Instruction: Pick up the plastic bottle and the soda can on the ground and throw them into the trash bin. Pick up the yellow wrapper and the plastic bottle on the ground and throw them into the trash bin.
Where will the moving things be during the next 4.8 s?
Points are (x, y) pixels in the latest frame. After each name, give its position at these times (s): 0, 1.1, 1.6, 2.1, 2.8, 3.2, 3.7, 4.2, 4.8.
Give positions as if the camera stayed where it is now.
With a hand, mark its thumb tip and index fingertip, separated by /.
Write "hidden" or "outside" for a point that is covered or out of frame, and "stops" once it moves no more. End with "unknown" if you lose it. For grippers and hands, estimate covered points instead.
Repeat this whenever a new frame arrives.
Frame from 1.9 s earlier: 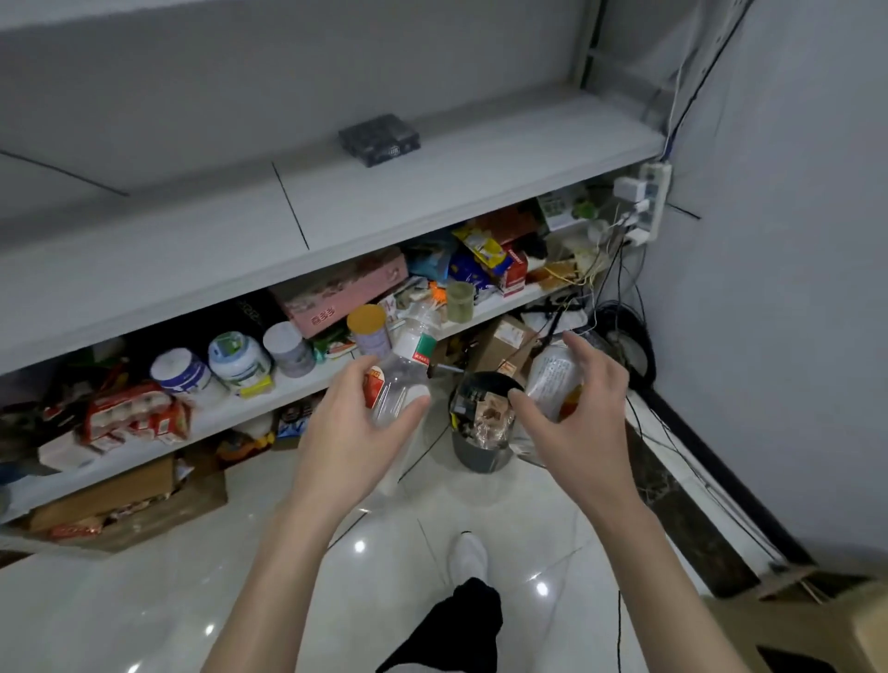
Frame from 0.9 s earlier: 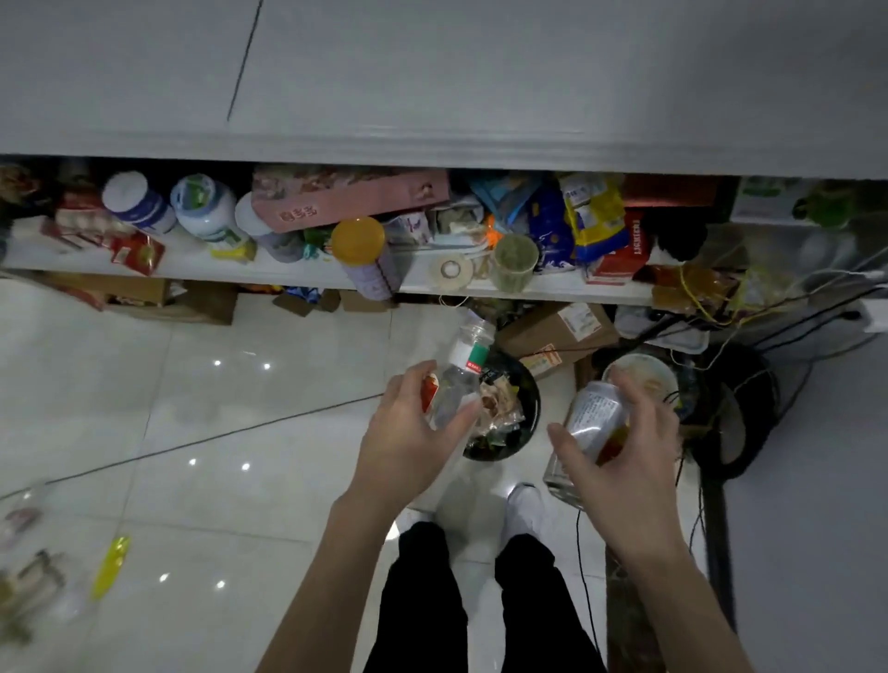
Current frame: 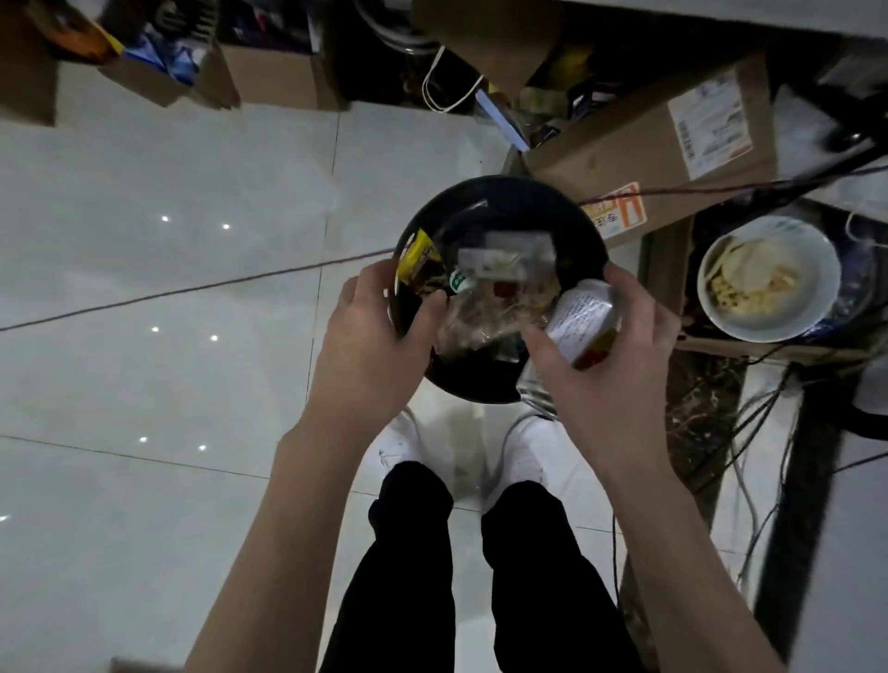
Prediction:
silver soda can: (569, 344) (541, 415) (541, 415) hidden hidden hidden hidden hidden hidden

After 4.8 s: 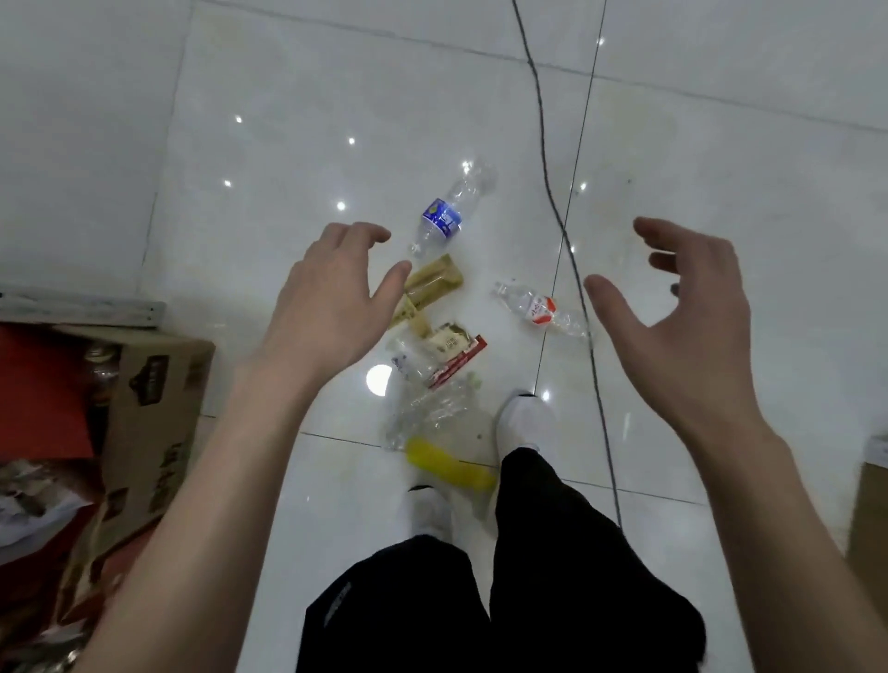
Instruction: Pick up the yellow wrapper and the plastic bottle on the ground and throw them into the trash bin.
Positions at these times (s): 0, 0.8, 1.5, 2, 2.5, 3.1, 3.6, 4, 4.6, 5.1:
long tan-yellow wrapper: (420, 287) (420, 287) (411, 284) (401, 280) hidden hidden hidden hidden hidden hidden
clear plastic bottle with red and white label: (542, 309) (542, 309) (538, 297) (651, 288) hidden hidden hidden hidden hidden hidden
left hand: (403, 261)/(383, 235) (431, 304)/(414, 271) (433, 293)/(415, 266) (430, 284)/(391, 231) unknown
right hand: (594, 285)/(635, 227) (527, 313)/(549, 282) (522, 313)/(544, 278) (610, 321)/(664, 251) unknown

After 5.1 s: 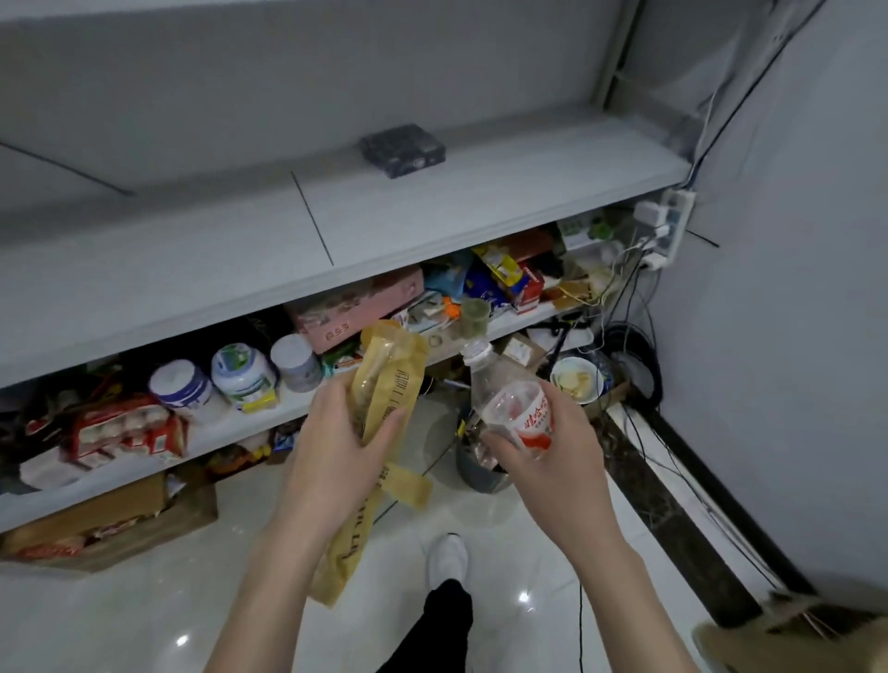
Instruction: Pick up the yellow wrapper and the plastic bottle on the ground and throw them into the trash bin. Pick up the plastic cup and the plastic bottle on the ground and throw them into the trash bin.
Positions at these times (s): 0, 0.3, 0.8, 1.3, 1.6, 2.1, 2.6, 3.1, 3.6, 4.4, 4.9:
long tan-yellow wrapper: (372, 444) (428, 368) (488, 325) (508, 345) (500, 387) (480, 421) (485, 417) (485, 417) (485, 417) (485, 417) hidden
clear plastic bottle with red and white label: (515, 408) (545, 334) (571, 289) (562, 316) (548, 355) (523, 404) (502, 418) (489, 446) (489, 446) (489, 446) hidden
left hand: (403, 403)/(371, 367) (457, 313)/(426, 295) (519, 271)/(483, 266) (524, 295)/(494, 298) (508, 343)/(483, 349) (487, 398)/(463, 402) (473, 413)/(455, 416) (475, 406)/(458, 408) (513, 313)/(490, 317) (632, 398)/(618, 388) outside
right hand: (488, 431)/(524, 383) (520, 319)/(549, 296) (576, 265)/(585, 248) (570, 289)/(568, 281) (544, 338)/(546, 332) (514, 402)/(520, 392) (494, 414)/(500, 401) (501, 403)/(505, 390) (541, 297)/(533, 280) (628, 290)/(601, 260) (539, 671)/(471, 652)

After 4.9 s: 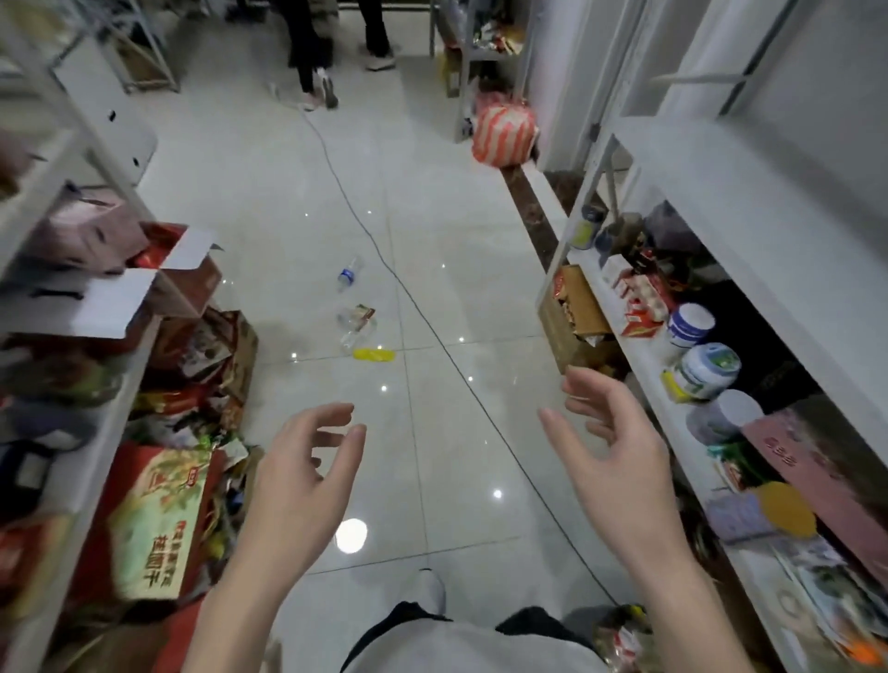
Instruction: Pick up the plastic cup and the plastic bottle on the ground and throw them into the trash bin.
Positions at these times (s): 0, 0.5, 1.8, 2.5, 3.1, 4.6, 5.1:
clear plastic cup with blue print: (350, 319) (350, 319) (350, 319) (350, 319) (350, 319) (314, 259) (282, 106)
clear plastic bottle with blue label: (348, 275) (348, 275) (348, 275) (348, 275) (348, 275) (335, 233) (315, 77)
left hand: (358, 426)/(357, 409) (322, 302)/(318, 294) (269, 119)/(263, 125) (301, 195)/(297, 198) (332, 305)/(336, 296) (322, 252)/(303, 249) (291, 93)/(271, 94)
right hand: (546, 413)/(565, 371) (449, 284)/(457, 258) (319, 100)/(324, 88) (341, 192)/(341, 183) (346, 271)/(344, 262) (324, 231)/(334, 227) (302, 68)/(309, 68)

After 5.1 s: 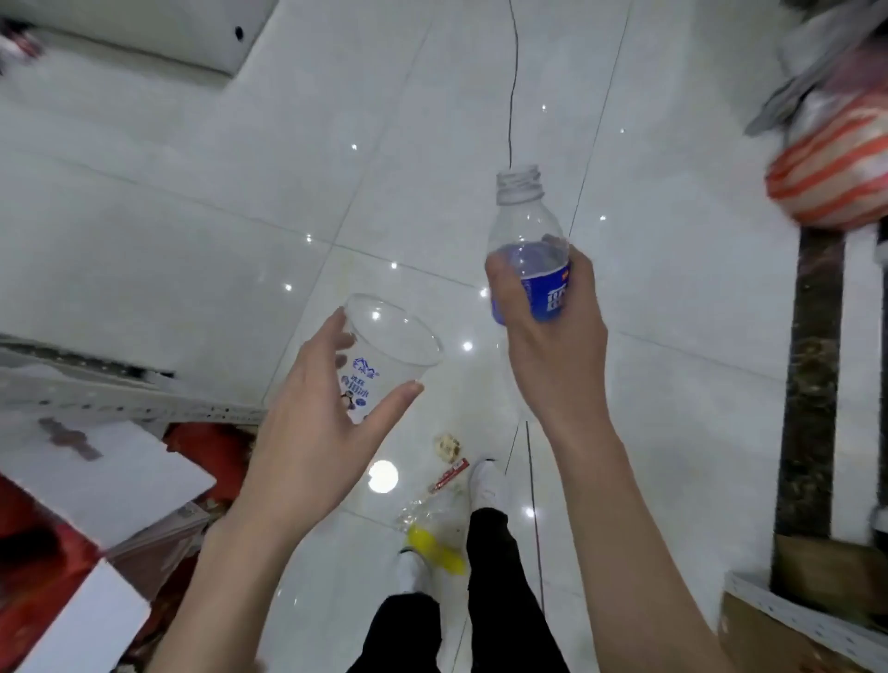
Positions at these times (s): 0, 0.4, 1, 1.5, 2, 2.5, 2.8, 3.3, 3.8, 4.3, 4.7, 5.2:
clear plastic cup with blue print: (382, 361) (384, 386) hidden hidden hidden hidden hidden hidden hidden outside outside outside
clear plastic bottle with blue label: (533, 284) outside hidden hidden hidden hidden hidden hidden hidden outside outside outside
left hand: (414, 389)/(361, 318) (484, 610)/(308, 266) unknown
right hand: (496, 268)/(524, 253) outside unknown

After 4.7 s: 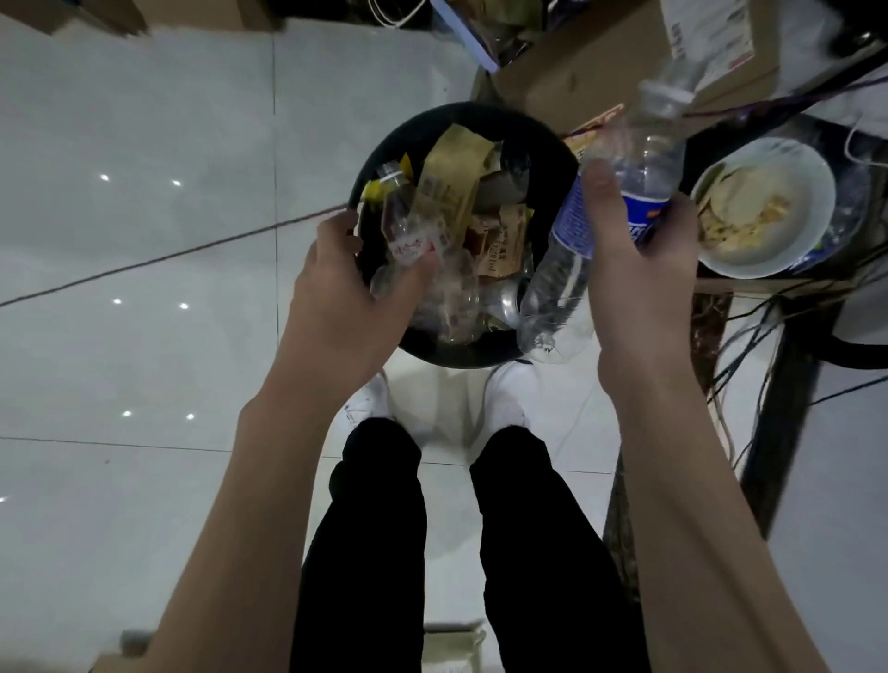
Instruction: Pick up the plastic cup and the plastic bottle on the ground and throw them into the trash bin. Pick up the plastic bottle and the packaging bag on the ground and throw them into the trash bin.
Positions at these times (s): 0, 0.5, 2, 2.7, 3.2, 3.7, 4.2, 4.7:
clear plastic bottle with blue label: (605, 225) (518, 225) (518, 225) hidden hidden hidden hidden hidden
left hand: (431, 259)/(375, 218) (386, 240)/(330, 194) unknown
right hand: (603, 169)/(621, 177) (581, 202)/(605, 202) unknown

